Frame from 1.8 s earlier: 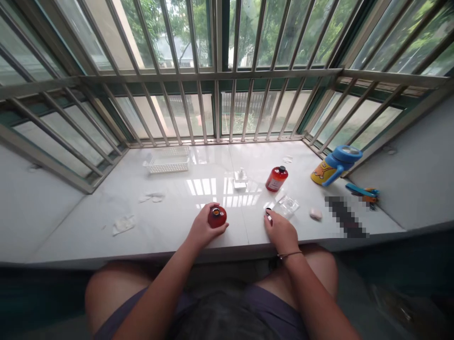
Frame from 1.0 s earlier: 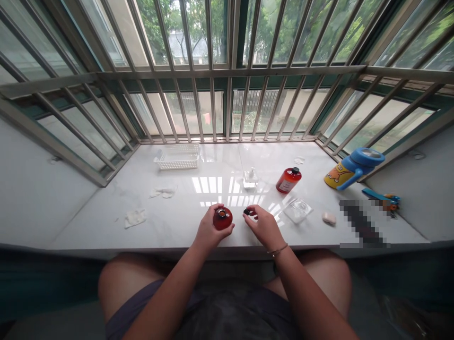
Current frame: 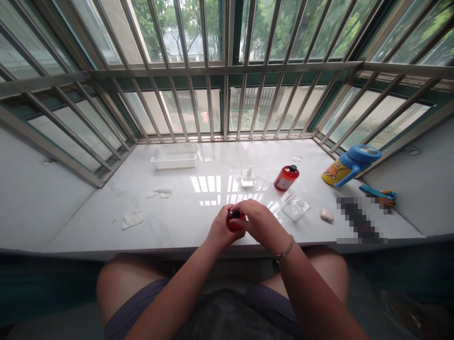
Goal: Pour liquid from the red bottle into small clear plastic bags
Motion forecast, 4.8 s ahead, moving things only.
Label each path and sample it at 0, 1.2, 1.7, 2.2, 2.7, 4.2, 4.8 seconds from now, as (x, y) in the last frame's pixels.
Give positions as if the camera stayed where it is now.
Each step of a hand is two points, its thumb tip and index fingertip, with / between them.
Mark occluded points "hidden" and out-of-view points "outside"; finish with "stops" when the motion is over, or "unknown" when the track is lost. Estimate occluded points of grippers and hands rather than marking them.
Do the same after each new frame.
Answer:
red bottle: (236, 222) (235, 220) (247, 204) (257, 193) (255, 197) stops
black bottle cap: (236, 213) (235, 214) (247, 198) (258, 187) stops
clear square plastic bottle: (296, 208) (296, 208) (296, 208) (297, 207) (268, 226) (239, 227) (237, 228)
white pump cap: (162, 192) (162, 192) (162, 192) (162, 192) (162, 192) (237, 214) (238, 220)
left hand: (242, 230)/(237, 209) (246, 229)/(236, 208) (257, 212)/(246, 193) (267, 202)/(255, 181) (209, 206)/(211, 206) (235, 219)/(236, 212) (237, 227)/(237, 213)
right hand: (235, 218)/(232, 213) (242, 224)/(249, 207) (279, 216)/(283, 208) (292, 207)/(302, 199) (263, 230)/(273, 217) (231, 232)/(240, 217) (233, 232)/(240, 218)

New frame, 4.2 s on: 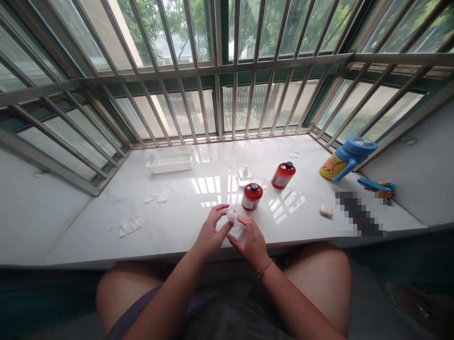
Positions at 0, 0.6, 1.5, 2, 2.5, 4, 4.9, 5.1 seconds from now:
clear square plastic bottle: (236, 229) (235, 230) (233, 228) (235, 230) (239, 229) (239, 229) (278, 216) (291, 206)
white pump cap: (231, 216) (234, 222) (234, 224) (234, 222) (238, 225) (237, 225) (281, 211) (285, 180)
left hand: (231, 221)/(232, 214) (234, 229)/(234, 214) (240, 239)/(231, 220) (235, 226)/(236, 217) (244, 236)/(235, 213) (242, 235)/(236, 213) (262, 246)/(246, 213) (237, 214)/(229, 197)
right hand: (229, 234)/(237, 219) (231, 234)/(237, 219) (230, 234)/(237, 220) (231, 234)/(236, 220) (243, 240)/(239, 218) (242, 234)/(249, 213) (283, 213)/(289, 208) (295, 202)/(302, 193)

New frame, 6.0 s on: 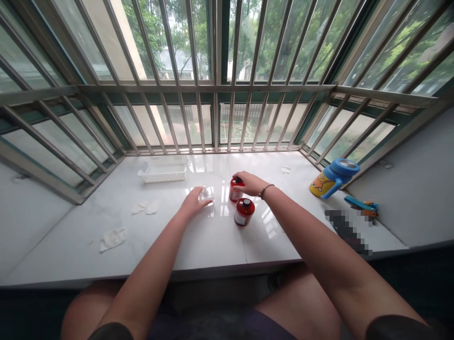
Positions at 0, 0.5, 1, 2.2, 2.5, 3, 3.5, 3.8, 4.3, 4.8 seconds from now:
red bottle: (244, 212) (242, 210) (242, 184) stops
red bottle: (236, 189) (211, 204) (211, 204) (239, 230) (247, 235) stops
clear square plastic bottle: (284, 223) (284, 223) (284, 221) (279, 203) stops
clear square plastic bottle: (206, 198) (189, 207) (167, 219) (186, 228) (189, 228) (193, 230) stops
white pump cap: (206, 192) (188, 201) (164, 212) (183, 220) (185, 220) (189, 220) (188, 218) (185, 214) (184, 212) hidden
right hand: (235, 187)/(233, 179) (247, 216)/(237, 200) (288, 225)/(278, 203) (234, 227)/(237, 218) (242, 231)/(246, 221) stops

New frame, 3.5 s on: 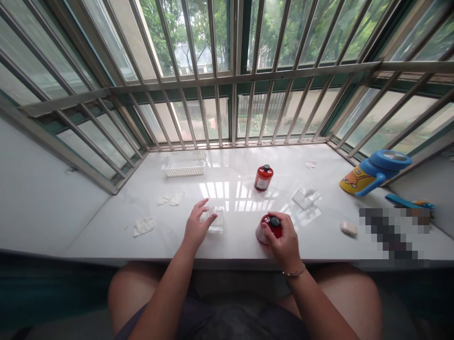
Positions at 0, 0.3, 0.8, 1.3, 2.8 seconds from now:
white pump cap: (211, 210) (209, 206) (208, 203) hidden (179, 198)
right hand: (266, 224)/(270, 216) (267, 224)/(270, 216) (266, 224)/(270, 215) (266, 224)/(270, 215) (254, 229)/(267, 214)

